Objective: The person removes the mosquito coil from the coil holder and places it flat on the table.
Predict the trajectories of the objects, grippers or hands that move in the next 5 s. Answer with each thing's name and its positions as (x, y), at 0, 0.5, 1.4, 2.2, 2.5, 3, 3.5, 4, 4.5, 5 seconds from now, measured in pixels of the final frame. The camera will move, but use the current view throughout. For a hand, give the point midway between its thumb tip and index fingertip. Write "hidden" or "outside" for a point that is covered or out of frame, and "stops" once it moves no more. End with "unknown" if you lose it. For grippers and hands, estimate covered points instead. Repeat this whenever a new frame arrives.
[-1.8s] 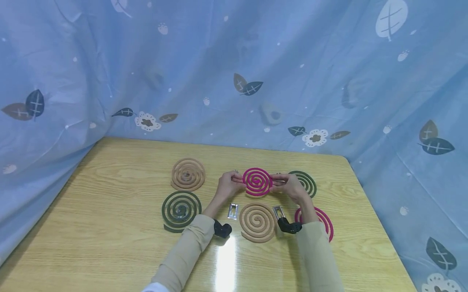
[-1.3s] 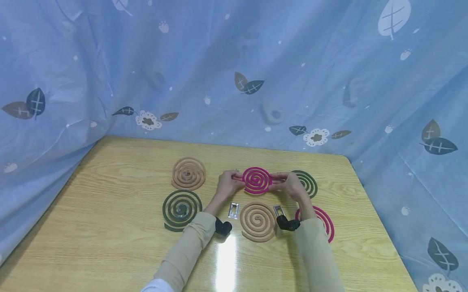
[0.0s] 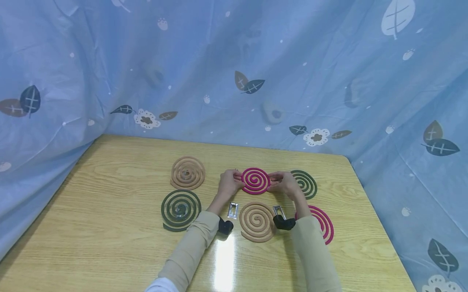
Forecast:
dark green mosquito coil: (181, 208) (181, 208) (181, 208) (181, 208) (181, 208) (182, 211) (182, 211) (186, 212) (192, 218) (198, 223)
left hand: (245, 181) (245, 181) (232, 200) (171, 227) (160, 217) (162, 213) (164, 214) (167, 218) (173, 222) (179, 227)
right hand: (270, 183) (271, 181) (258, 203) (206, 223) (202, 219) (201, 214) (199, 215) (202, 215) (209, 224) (215, 227)

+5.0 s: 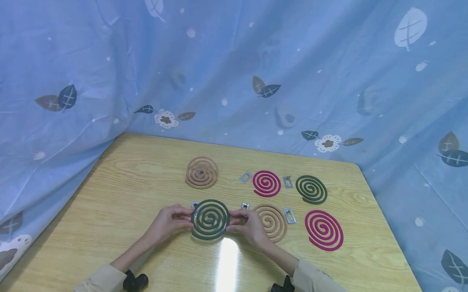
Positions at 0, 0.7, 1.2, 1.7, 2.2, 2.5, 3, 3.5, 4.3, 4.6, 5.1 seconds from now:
dark green mosquito coil: (211, 219) (217, 221) (219, 221) (219, 217) stops
left hand: (194, 221) (200, 222) (203, 223) (204, 217) (204, 215) (204, 215) (204, 215) (203, 215) (201, 188) (195, 178) (186, 169)
right hand: (227, 224) (234, 225) (235, 227) (236, 222) (236, 221) (235, 220) (235, 220) (237, 218) (226, 190) (221, 181) (219, 177)

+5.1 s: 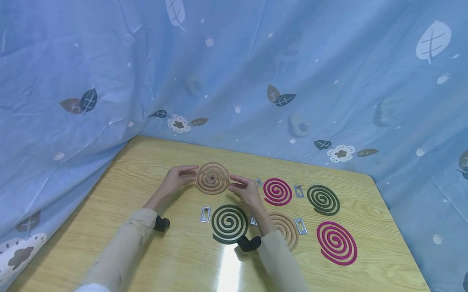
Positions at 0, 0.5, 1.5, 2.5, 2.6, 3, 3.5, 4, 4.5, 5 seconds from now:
tan mosquito coil: (213, 178) (213, 178) (214, 177) (223, 182) (224, 182) (228, 184) (233, 186) stops
left hand: (197, 173) (201, 173) (200, 174) (209, 181) (211, 181) (215, 182) (220, 185) stops
right hand: (230, 183) (230, 182) (229, 181) (239, 185) (241, 186) (244, 187) (249, 189) stops

